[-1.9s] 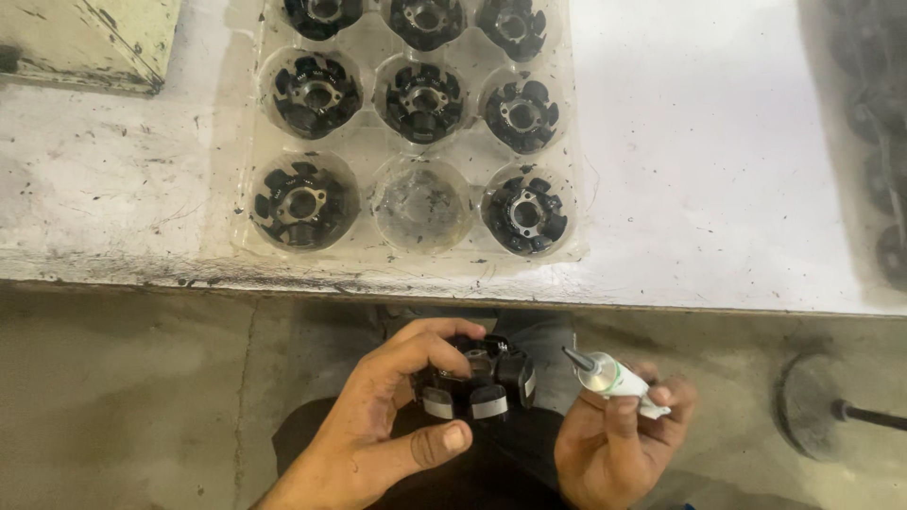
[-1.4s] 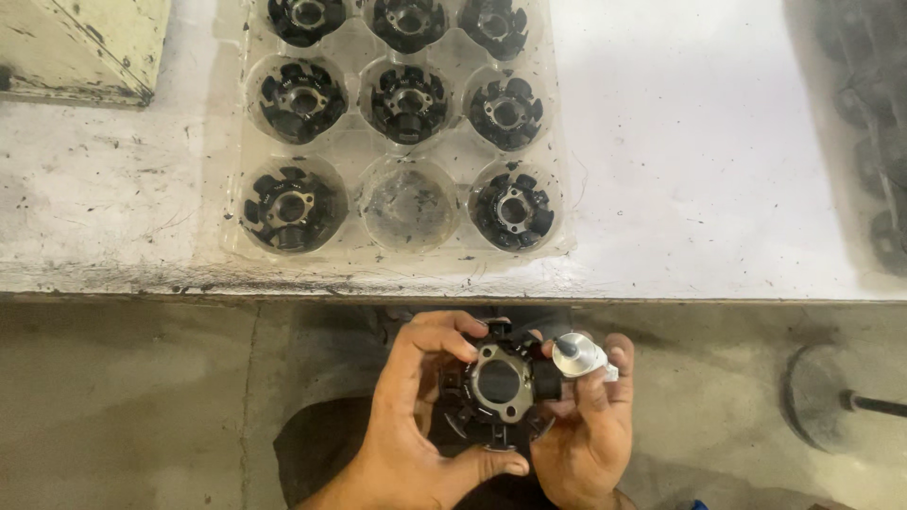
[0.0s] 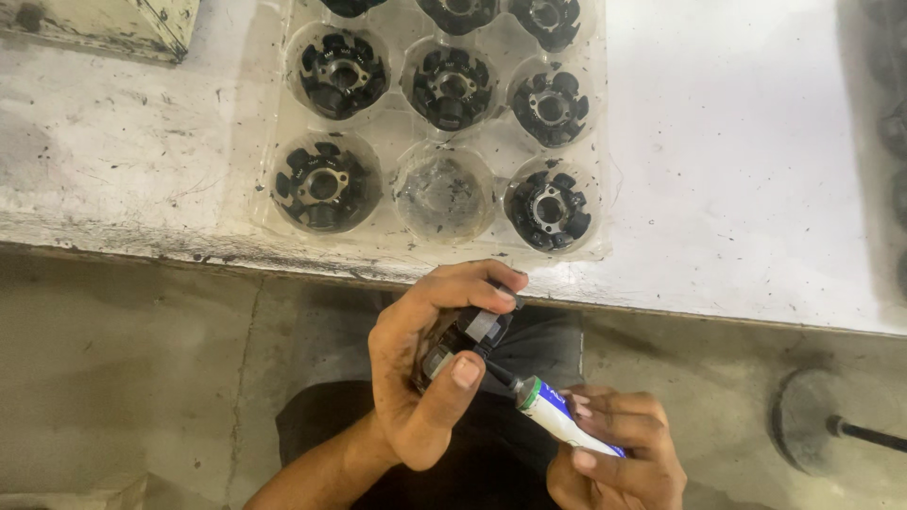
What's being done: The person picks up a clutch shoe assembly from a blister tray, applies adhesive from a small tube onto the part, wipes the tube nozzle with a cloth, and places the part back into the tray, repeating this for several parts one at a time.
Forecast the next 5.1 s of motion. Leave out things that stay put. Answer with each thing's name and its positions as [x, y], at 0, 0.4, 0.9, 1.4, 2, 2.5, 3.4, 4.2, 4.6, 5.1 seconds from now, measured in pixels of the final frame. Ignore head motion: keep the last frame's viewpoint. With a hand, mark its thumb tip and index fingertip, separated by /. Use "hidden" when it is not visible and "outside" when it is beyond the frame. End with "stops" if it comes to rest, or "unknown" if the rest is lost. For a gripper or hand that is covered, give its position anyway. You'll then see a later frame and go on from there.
white adhesive tube with black nozzle: [553, 415] [557, 413] [580, 412] [567, 412] [564, 398] [606, 403] [686, 399] [607, 416] [589, 440] [581, 434]
black ring-shaped clutch assembly: [465, 340] [467, 327] [461, 321] [467, 326] [458, 315] [451, 201] [446, 189] stops
black ring-shaped clutch assembly: [548, 210] [548, 210] [548, 210] [548, 210] [548, 210] [548, 210] [557, 247] [488, 350] [507, 359] [511, 344]
left hand: [474, 357]/[496, 304] [464, 338]/[489, 294] [405, 303]/[454, 259] [417, 302]/[466, 269] [393, 287]/[451, 260] [438, 165]/[454, 151] [536, 272]/[528, 258] [490, 396]/[496, 301] [515, 400]/[531, 318] [508, 373]/[539, 313]
right hand: [557, 428]/[583, 447] [563, 431]/[585, 447] [576, 410]/[620, 447] [568, 417]/[603, 448] [570, 406]/[610, 428] [616, 414]/[658, 437] [695, 412]/[719, 416] [606, 436]/[650, 433] [585, 441]/[638, 470] [575, 443]/[615, 470]

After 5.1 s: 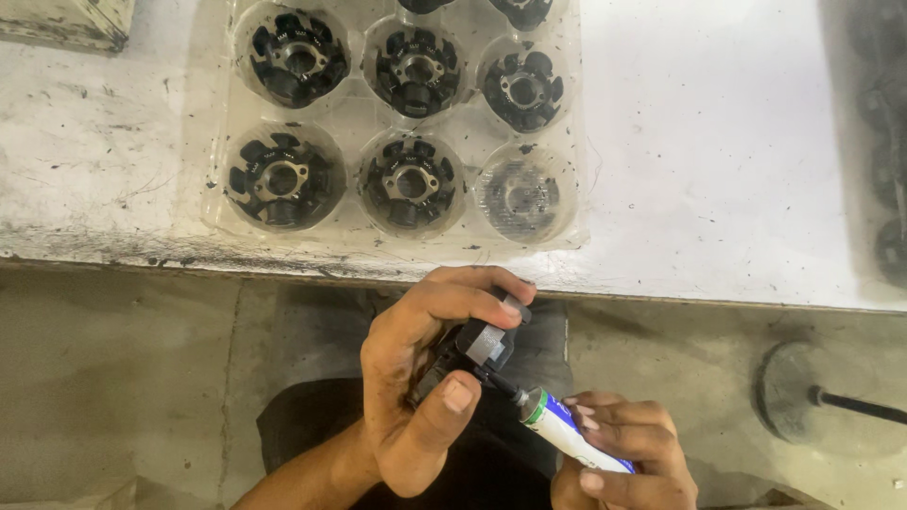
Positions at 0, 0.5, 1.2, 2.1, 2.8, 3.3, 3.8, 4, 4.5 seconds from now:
white adhesive tube with black nozzle: [560, 428] [556, 425] [576, 426] [551, 406] [641, 392] [640, 387] [665, 336] [613, 347] [588, 381]
black ring-shaped clutch assembly: [472, 350] [465, 340] [449, 341] [443, 328] [528, 191] stops
black ring-shaped clutch assembly: [523, 91] [523, 91] [523, 91] [523, 91] [523, 91] [535, 89] [536, 266] [539, 347] [462, 312]
left hand: [469, 381]/[505, 312] [458, 369]/[493, 304] [378, 320]/[440, 274] [380, 301]/[444, 273] [536, 132]/[540, 136] [553, 114]/[524, 92] [512, 241]/[521, 266] [517, 328]/[533, 329] [470, 327]/[474, 248]
right hand: [554, 437]/[594, 464] [554, 433]/[597, 462] [574, 413]/[624, 452] [554, 414]/[594, 434] [648, 400]/[691, 423] [643, 396]/[679, 422] [673, 364]/[692, 367] [627, 363]/[643, 356] [587, 398]/[622, 409]

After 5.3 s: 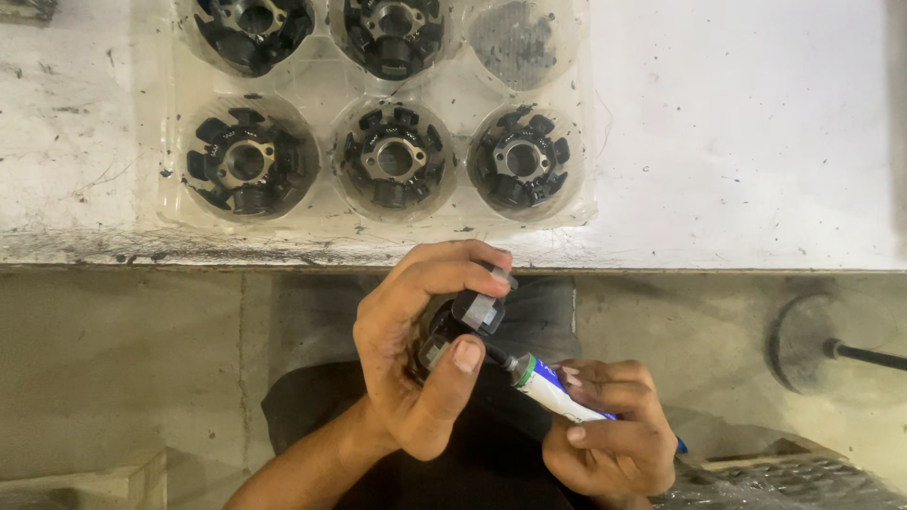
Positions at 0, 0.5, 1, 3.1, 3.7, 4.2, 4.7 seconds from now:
white adhesive tube with black nozzle: [548, 391] [551, 396] [566, 397] [575, 340] [587, 331] [572, 365] [541, 386]
black ring-shaped clutch assembly: [461, 320] [455, 311] [434, 316] [513, 23] stops
black ring-shaped clutch assembly: hidden hidden hidden outside outside [397, 262] [430, 333]
left hand: [473, 341]/[489, 287] [454, 329]/[477, 287] [369, 306]/[420, 250] outside outside/[290, 7] [316, 291]/[388, 190] [412, 385]/[454, 303]
right hand: [560, 394]/[584, 423] [564, 400]/[583, 428] [568, 389]/[612, 426] [575, 350]/[610, 373] [583, 340]/[619, 361] [563, 367]/[620, 395] [547, 385]/[597, 419]

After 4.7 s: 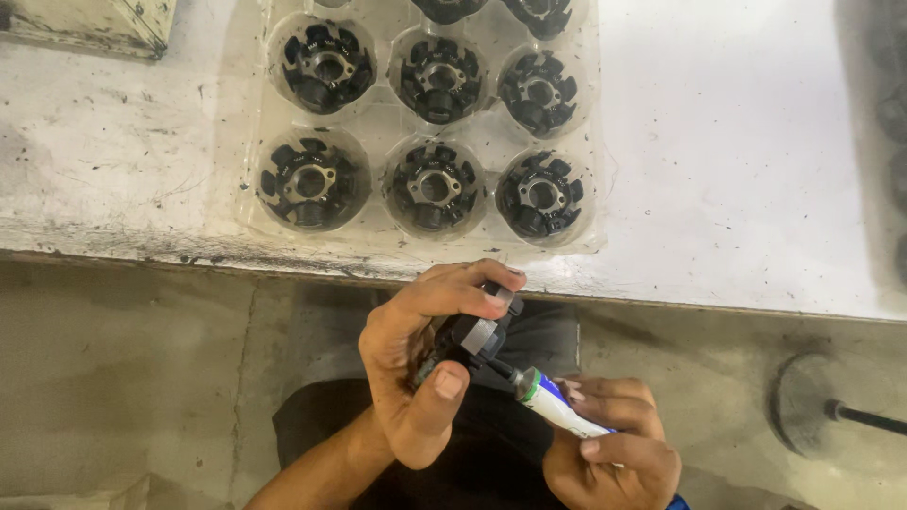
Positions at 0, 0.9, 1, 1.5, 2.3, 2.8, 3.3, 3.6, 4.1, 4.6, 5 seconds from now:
white adhesive tube with black nozzle: [553, 404] [556, 408] [557, 405] [569, 401] [588, 396] [565, 390] [539, 373] [522, 358] [505, 376] [490, 338] [361, 259]
black ring-shaped clutch assembly: [469, 333] [470, 319] [459, 322] [464, 320] [423, 261] [372, 93] outside stops
gray knitted wiping cloth: hidden hidden hidden hidden hidden hidden hidden hidden outside [114, 162] [228, 225]
left hand: [458, 369]/[489, 310] [439, 330]/[476, 296] [405, 312]/[457, 277] [406, 294]/[461, 266] [345, 229]/[418, 211] unknown
right hand: [557, 405]/[606, 433] [574, 413]/[600, 447] [571, 407]/[607, 440] [576, 395]/[611, 436] [581, 389]/[638, 426] [556, 393]/[602, 425] [536, 377]/[577, 398] [521, 364]/[558, 378] [504, 379]/[538, 397] [491, 349]/[527, 363] [371, 270]/[397, 269]

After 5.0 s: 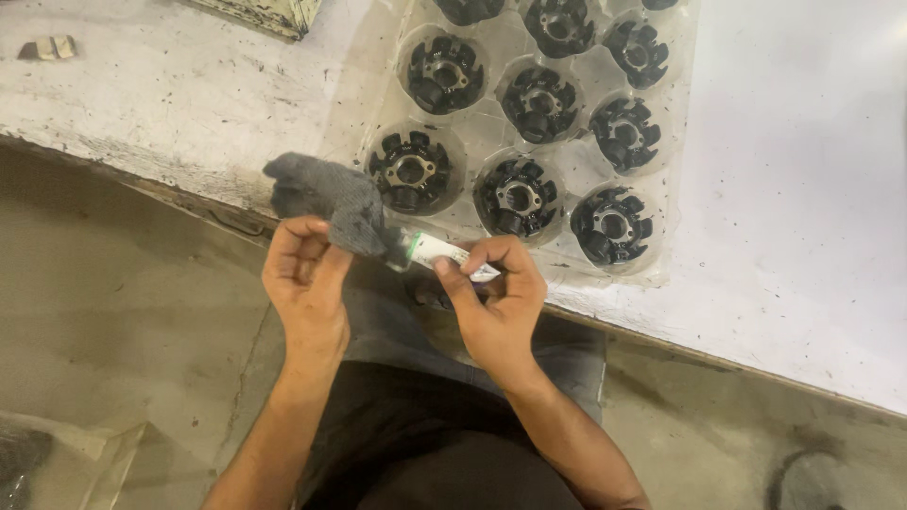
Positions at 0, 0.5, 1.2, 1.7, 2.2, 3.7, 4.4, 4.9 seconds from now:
white adhesive tube with black nozzle: [438, 254] [426, 282] [422, 310] [428, 310] [440, 327] [453, 363] [448, 361] [462, 364]
gray knitted wiping cloth: [330, 198] [341, 242] [364, 269] [358, 273] [370, 297] [437, 289] stops
left hand: [347, 239]/[328, 219] [346, 264]/[333, 249] [367, 290]/[361, 265] [363, 297]/[351, 268] [361, 328]/[361, 303] [428, 308]/[428, 279] [425, 303]/[427, 285] [429, 312]/[429, 272]
right hand: [443, 266]/[469, 270] [431, 289]/[456, 285] [421, 315]/[447, 300] [465, 320]/[480, 305] [474, 328]/[484, 307] [471, 370]/[441, 383] [446, 387]/[438, 392] [486, 379]/[450, 379]

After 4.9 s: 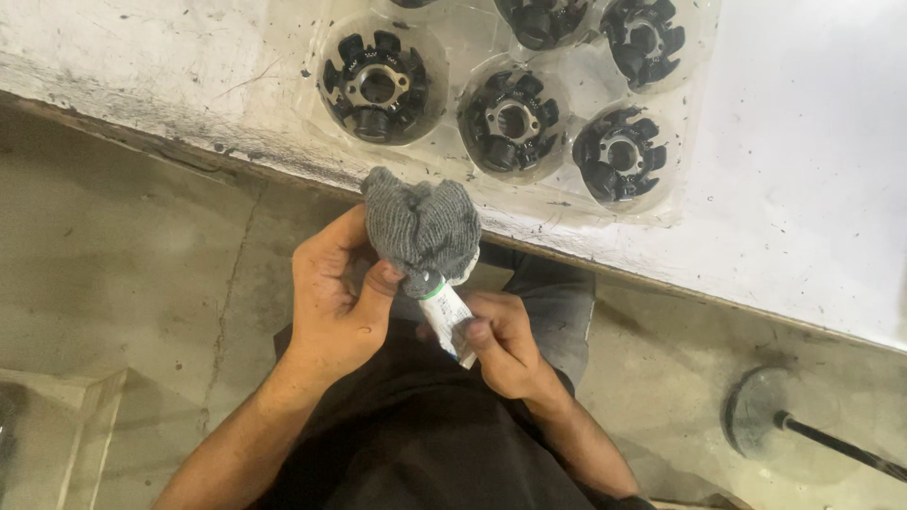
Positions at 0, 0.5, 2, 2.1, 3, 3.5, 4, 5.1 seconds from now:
white adhesive tube with black nozzle: [446, 312] [444, 303] [432, 304] [434, 304] [435, 324] [433, 331] [449, 341] [457, 370]
gray knitted wiping cloth: [421, 228] [412, 222] [413, 223] [414, 225] [414, 230] [416, 234] [431, 230] [453, 251]
left hand: [407, 257]/[406, 209] [397, 254]/[402, 213] [396, 252]/[395, 206] [400, 251]/[400, 208] [396, 259]/[398, 218] [397, 265]/[396, 223] [410, 263]/[417, 212] [413, 284]/[434, 240]
right hand: [473, 327]/[434, 326] [448, 320]/[439, 318] [431, 327]/[413, 331] [428, 322]/[413, 329] [439, 367]/[413, 360] [440, 366]/[416, 352] [465, 396]/[472, 352] [464, 457]/[474, 424]

